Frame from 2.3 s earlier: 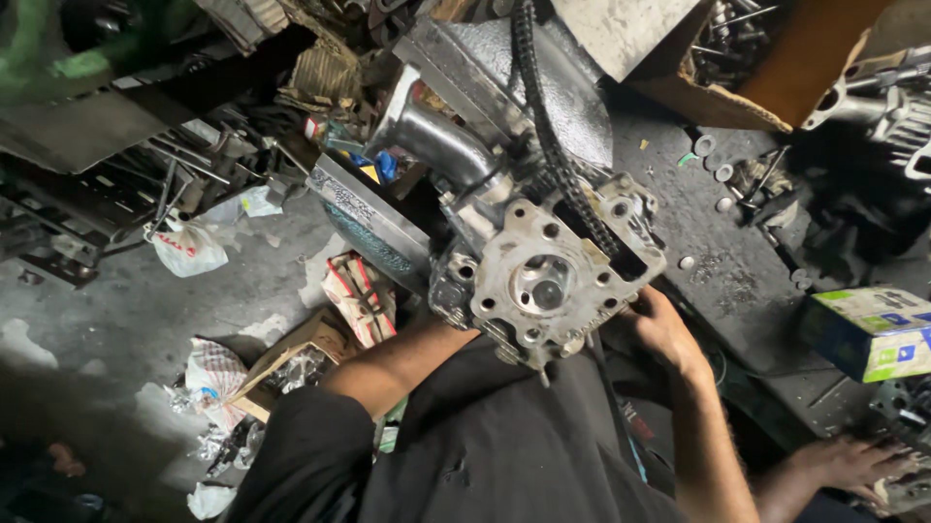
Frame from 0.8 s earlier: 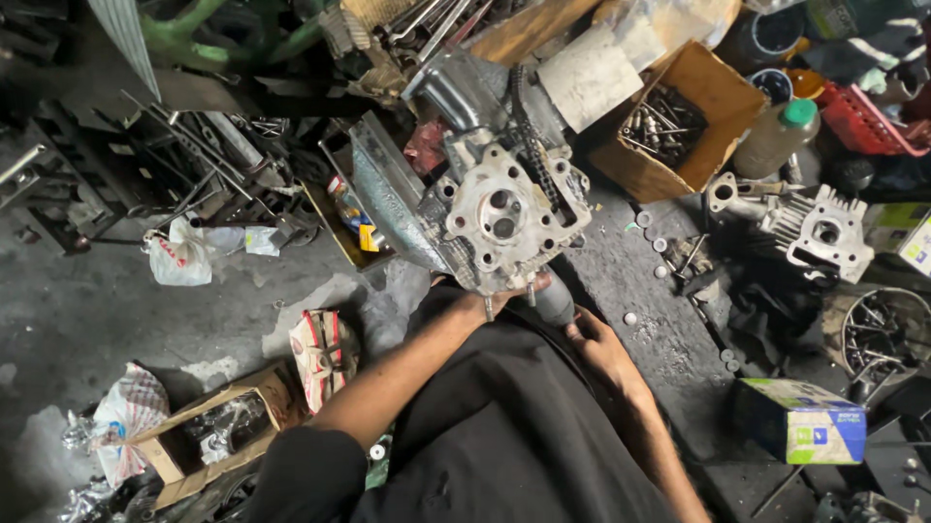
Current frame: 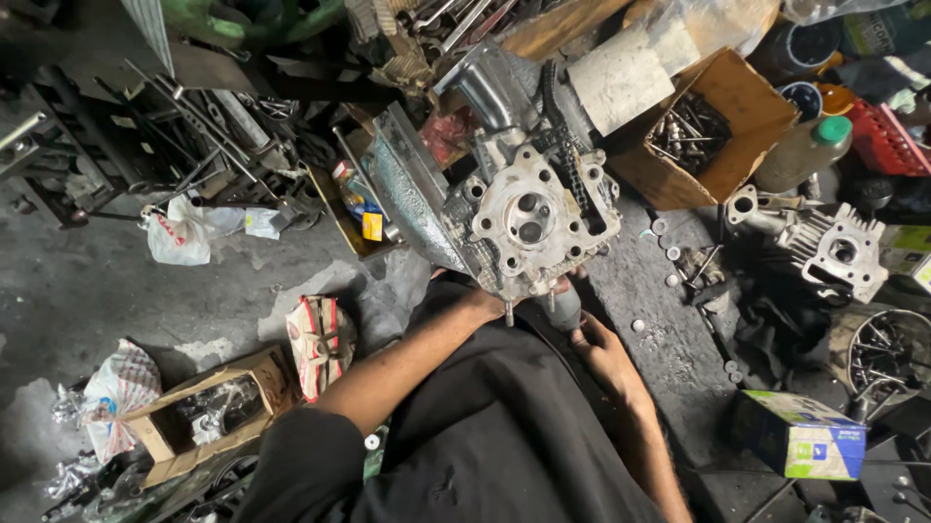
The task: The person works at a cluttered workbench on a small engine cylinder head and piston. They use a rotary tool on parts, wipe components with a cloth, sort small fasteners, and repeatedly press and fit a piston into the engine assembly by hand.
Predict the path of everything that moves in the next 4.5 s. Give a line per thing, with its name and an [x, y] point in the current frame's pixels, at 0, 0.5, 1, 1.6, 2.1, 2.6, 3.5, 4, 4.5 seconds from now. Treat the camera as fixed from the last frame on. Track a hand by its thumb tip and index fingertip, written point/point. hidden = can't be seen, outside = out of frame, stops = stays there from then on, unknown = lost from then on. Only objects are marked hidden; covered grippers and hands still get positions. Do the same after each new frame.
gray electric drill: [563, 307] [548, 306] [544, 311] [550, 309] stops
left hand: [557, 280]/[573, 246] [558, 301]/[562, 275] [558, 303]/[558, 279] [569, 298]/[561, 261] [568, 294]/[561, 260] [560, 290]/[554, 261] [566, 292]/[558, 246] [568, 293]/[559, 271] [570, 298]/[560, 269]
right hand: [572, 332]/[572, 312] [558, 332]/[562, 314] [557, 348]/[549, 326] [557, 346]/[548, 316] [562, 341]/[551, 320] [549, 338]/[543, 320] [554, 339]/[547, 313] stops

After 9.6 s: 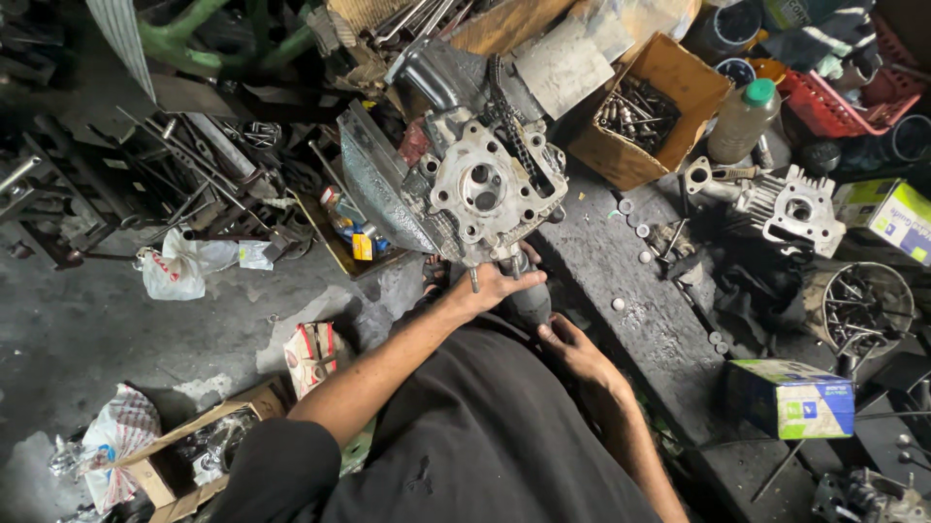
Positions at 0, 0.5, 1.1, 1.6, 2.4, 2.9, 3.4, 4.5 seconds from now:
gray electric drill: [529, 299] [533, 305] [540, 315] [541, 321] [544, 311] [546, 306] [530, 294] [528, 290]
left hand: [542, 280]/[533, 262] [543, 284]/[534, 266] [542, 290]/[540, 266] [529, 301]/[533, 276] [541, 316]/[549, 288] [545, 287]/[545, 262] [533, 272]/[530, 251] [536, 273]/[529, 254]
right hand: [543, 330]/[548, 318] [545, 331]/[544, 324] [549, 340]/[557, 325] [547, 349]/[559, 339] [558, 358]/[563, 342] [552, 332]/[561, 316] [543, 323]/[539, 324] [543, 321]/[539, 323]

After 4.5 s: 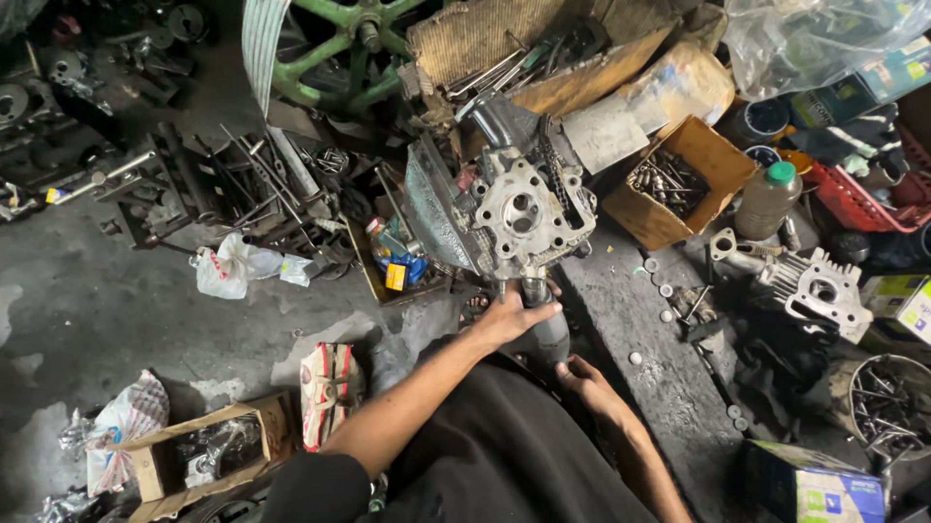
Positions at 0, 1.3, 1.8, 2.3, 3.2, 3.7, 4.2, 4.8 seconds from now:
left hand: [558, 310]/[554, 292] [559, 309]/[551, 290] [559, 306]/[552, 290] [557, 304]/[552, 286] [556, 305]/[551, 270] [556, 306]/[550, 270] [555, 307]/[550, 273] [557, 307]/[551, 290]

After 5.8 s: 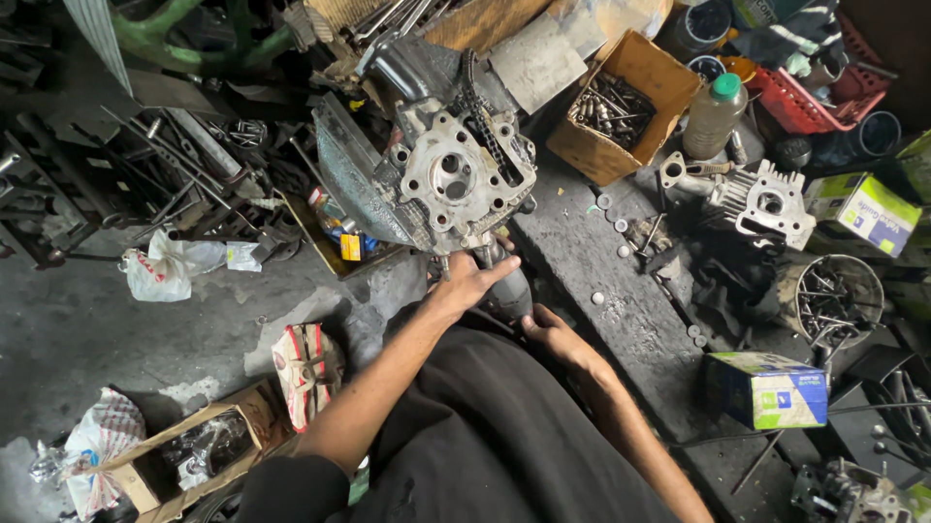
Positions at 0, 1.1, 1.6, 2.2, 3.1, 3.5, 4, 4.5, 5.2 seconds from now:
left hand: [516, 262]/[505, 240] [516, 263]/[505, 242] [516, 263]/[506, 241] [516, 263]/[506, 245] [513, 260]/[504, 244] [515, 252]/[505, 247] [519, 246]/[510, 251] [517, 243]/[509, 251] [516, 238]/[512, 251]

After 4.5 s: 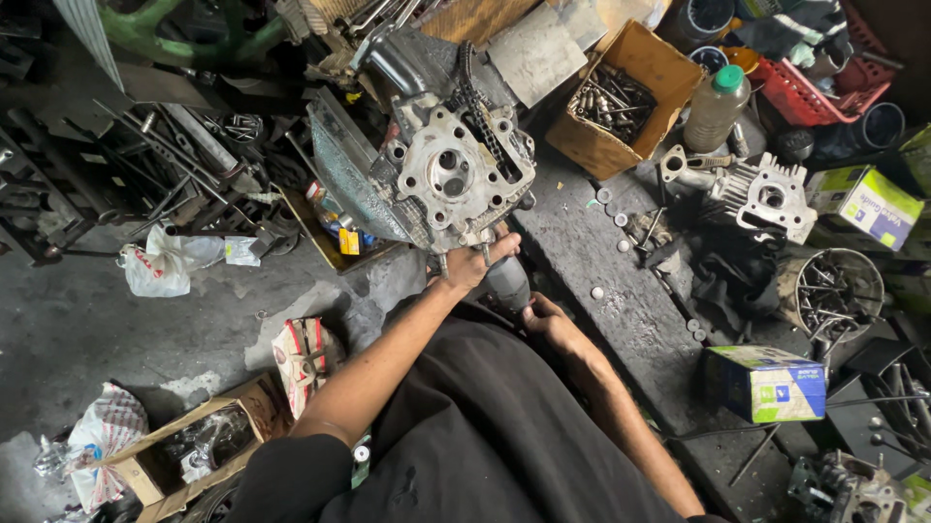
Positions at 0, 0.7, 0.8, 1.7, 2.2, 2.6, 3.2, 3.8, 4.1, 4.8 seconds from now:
left hand: [516, 238]/[508, 247] [515, 233]/[511, 246] [513, 234]/[509, 241] [510, 240]/[507, 227] [516, 239]/[510, 230] [516, 235]/[509, 233] [513, 231]/[510, 227] [510, 237]/[504, 227] [502, 237]/[499, 232] [508, 238]/[504, 241]

